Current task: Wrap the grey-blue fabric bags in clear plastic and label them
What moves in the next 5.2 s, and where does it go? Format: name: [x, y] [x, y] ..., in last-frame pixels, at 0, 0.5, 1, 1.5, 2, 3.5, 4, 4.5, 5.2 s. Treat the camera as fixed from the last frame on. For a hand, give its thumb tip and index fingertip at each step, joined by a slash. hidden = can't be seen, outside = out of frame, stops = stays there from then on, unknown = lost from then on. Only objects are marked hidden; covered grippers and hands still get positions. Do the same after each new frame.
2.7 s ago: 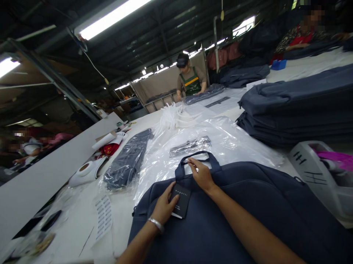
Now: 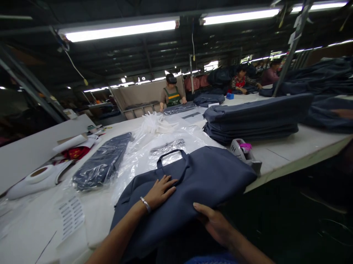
grey-blue fabric bag: [185, 192] [163, 84] [174, 189] [175, 189] [177, 195] [186, 184] [189, 176] [190, 176] [178, 168]
clear plastic bag: [168, 149] [168, 149] [168, 149] [168, 149] [168, 149] [168, 149] [172, 142] [171, 141] [170, 139]
right hand: [196, 204]/[192, 200] [169, 135]/[165, 128] [174, 206]/[162, 204] [177, 227]/[167, 215] unknown

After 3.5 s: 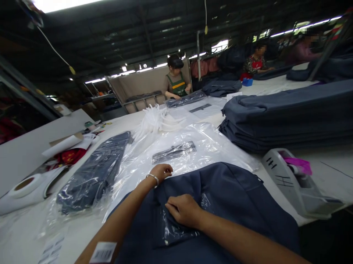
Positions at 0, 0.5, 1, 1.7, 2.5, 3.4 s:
grey-blue fabric bag: [201, 216] [207, 205] [208, 207] [190, 198] stops
left hand: [172, 174]/[172, 173] [176, 175]/[176, 173] [178, 172]/[177, 174] [165, 144]/[166, 148] [154, 153]/[157, 151] [158, 139]/[161, 144]
right hand: [167, 206]/[170, 209] [167, 206]/[169, 210] [169, 210]/[172, 215] [184, 161]/[181, 146] [198, 151]/[194, 145] [180, 159]/[177, 160]

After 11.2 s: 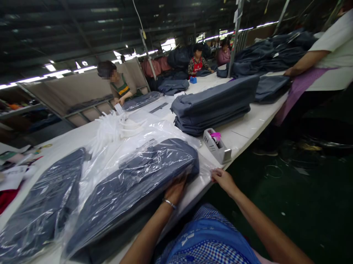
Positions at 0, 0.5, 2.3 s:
grey-blue fabric bag: [135, 194] [139, 186] [135, 181]
clear plastic bag: [138, 194] [148, 191] [142, 189]
left hand: [186, 184]/[186, 173] [174, 189]/[177, 180] unknown
right hand: [211, 174]/[211, 173] [214, 189]/[218, 197] [176, 179]/[169, 170]

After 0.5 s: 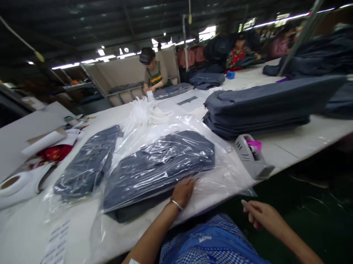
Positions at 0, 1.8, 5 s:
right hand: [240, 203]/[242, 212] [205, 180]/[195, 167] unknown

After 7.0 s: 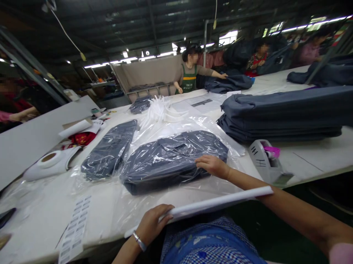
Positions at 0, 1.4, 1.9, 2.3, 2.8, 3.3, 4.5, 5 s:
clear plastic bag: [178, 171] [177, 168] [176, 171] [177, 172] [177, 172] [177, 173] [181, 181] [179, 177]
right hand: [200, 166]/[196, 168] [198, 149]/[194, 152] [195, 179]/[190, 164] [197, 185]/[190, 171] [202, 197]/[197, 188] [204, 192]/[204, 194] [209, 227]/[206, 229] [216, 167]/[208, 157]

